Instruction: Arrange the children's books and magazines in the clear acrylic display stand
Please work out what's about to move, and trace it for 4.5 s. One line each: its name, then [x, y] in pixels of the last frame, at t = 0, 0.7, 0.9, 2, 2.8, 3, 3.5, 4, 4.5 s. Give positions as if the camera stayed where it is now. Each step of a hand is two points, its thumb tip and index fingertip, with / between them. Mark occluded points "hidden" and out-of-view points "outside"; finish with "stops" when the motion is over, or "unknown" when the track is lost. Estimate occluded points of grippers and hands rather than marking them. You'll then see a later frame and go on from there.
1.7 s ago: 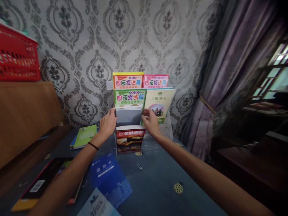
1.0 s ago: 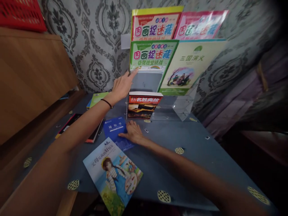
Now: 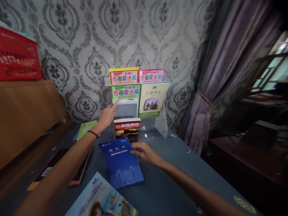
blue notice booklet: [122, 162] [155, 143] [153, 146] [142, 179] [139, 176] [138, 176] [141, 166] [142, 165] [140, 165]
left hand: [115, 112]/[118, 102] [117, 111]/[119, 102] [118, 111]/[119, 101] [129, 181]/[132, 171] [128, 178]/[124, 169] [128, 177]/[121, 172] [132, 154]/[134, 152] [142, 165]/[137, 153] [117, 161]/[122, 150]
right hand: [128, 152]/[133, 156] [167, 144]/[166, 149] [164, 148]/[164, 154] [130, 164]/[124, 159] [151, 167]/[147, 157] [153, 169]/[150, 160] [154, 163]/[152, 162] [149, 159]/[145, 150] [129, 164]/[126, 156]

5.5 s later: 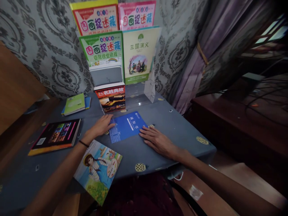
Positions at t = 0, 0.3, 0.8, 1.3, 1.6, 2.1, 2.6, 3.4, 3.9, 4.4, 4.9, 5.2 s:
blue notice booklet: [127, 126] [127, 128] [135, 122] [144, 67] [138, 37] [116, 67] [114, 70] [109, 76] stops
left hand: [115, 124]/[114, 118] [128, 119]/[124, 118] [125, 107]/[124, 112] [98, 67]/[102, 70] [95, 61]/[97, 67] [102, 59]/[101, 65] [103, 69]/[99, 71] [97, 80]/[95, 84] [97, 80]/[95, 85] [97, 80]/[95, 85] stops
right hand: [144, 140]/[137, 135] [144, 140]/[137, 136] [142, 120]/[143, 126] [149, 74]/[150, 84] [144, 50]/[144, 56] [127, 73]/[127, 73] [126, 78]/[129, 80] [122, 81]/[126, 85] [122, 81]/[125, 85] [122, 81]/[125, 85] [123, 84]/[123, 85] [124, 84]/[123, 85]

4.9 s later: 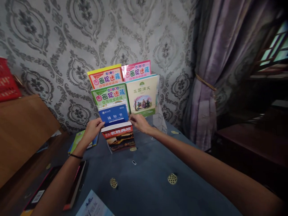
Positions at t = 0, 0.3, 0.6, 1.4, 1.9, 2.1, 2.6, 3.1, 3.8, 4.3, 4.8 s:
left hand: [105, 123]/[101, 127] [106, 122]/[101, 127] [102, 119]/[100, 123] [105, 115]/[110, 107] [105, 115]/[109, 107] [106, 115]/[110, 107] [107, 115]/[110, 108] [107, 115]/[111, 107] [104, 117]/[104, 108] [99, 121]/[97, 112] [105, 141]/[105, 135]
right hand: [130, 121]/[129, 122] [130, 121]/[129, 122] [130, 121]/[129, 121] [132, 122]/[131, 122] [133, 122]/[130, 121] [133, 124]/[129, 122] [132, 124]/[129, 124] [131, 124]/[129, 125] [131, 121]/[129, 119] [131, 122]/[130, 119] [133, 137]/[130, 132]

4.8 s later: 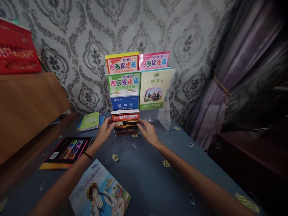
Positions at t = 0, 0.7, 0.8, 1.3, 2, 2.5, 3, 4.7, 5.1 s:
left hand: [114, 123]/[114, 118] [115, 121]/[116, 119] [114, 121]/[116, 120] [108, 111]/[111, 109] [112, 105]/[111, 102] [110, 99]/[111, 97] [111, 98]/[113, 98] [119, 78]/[117, 82] [124, 82]/[121, 84]
right hand: [138, 124]/[136, 120] [136, 123]/[135, 122] [136, 123]/[135, 122] [142, 111]/[139, 112] [137, 107]/[136, 109] [136, 104]/[137, 101] [136, 103]/[138, 103] [139, 100]/[137, 104] [141, 109]/[141, 107]

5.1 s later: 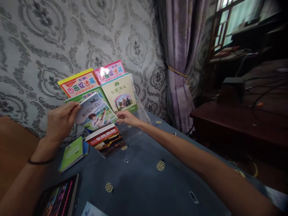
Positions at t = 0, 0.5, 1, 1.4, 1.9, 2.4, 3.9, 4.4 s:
pale blue book with boy on cover: [96, 115] [96, 121] [100, 121] [97, 122] stops
left hand: [80, 106]/[81, 108] [84, 114]/[85, 115] [90, 119]/[88, 112] [86, 126]/[83, 125] [83, 125]/[80, 122] [83, 125]/[81, 120] [84, 125]/[84, 127] [85, 127]/[84, 124]
right hand: [115, 122]/[115, 119] [117, 125]/[118, 127] [116, 126]/[117, 127] [115, 122]/[113, 121] [114, 122]/[114, 122] [111, 120]/[107, 116] [112, 119]/[108, 118] [115, 122]/[110, 123]

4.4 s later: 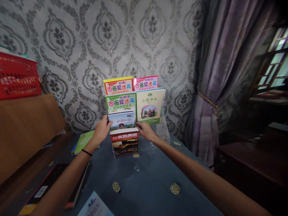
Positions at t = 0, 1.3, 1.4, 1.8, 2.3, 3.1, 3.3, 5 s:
light blue book with girl on cover: [95, 208] [95, 208] [95, 208] outside outside [129, 206] [129, 204] [127, 196]
left hand: [111, 122]/[110, 119] [100, 194]/[101, 182] [96, 199]/[97, 188] [94, 194]/[92, 191] [91, 192]/[86, 196] [109, 161]/[108, 155] [100, 174]/[98, 166] unknown
right hand: [136, 127]/[131, 126] [144, 160]/[139, 157] [144, 161]/[138, 158] [143, 164]/[138, 162] [125, 208]/[119, 200] [130, 185]/[125, 186] [131, 178]/[126, 179] [136, 175]/[131, 176]

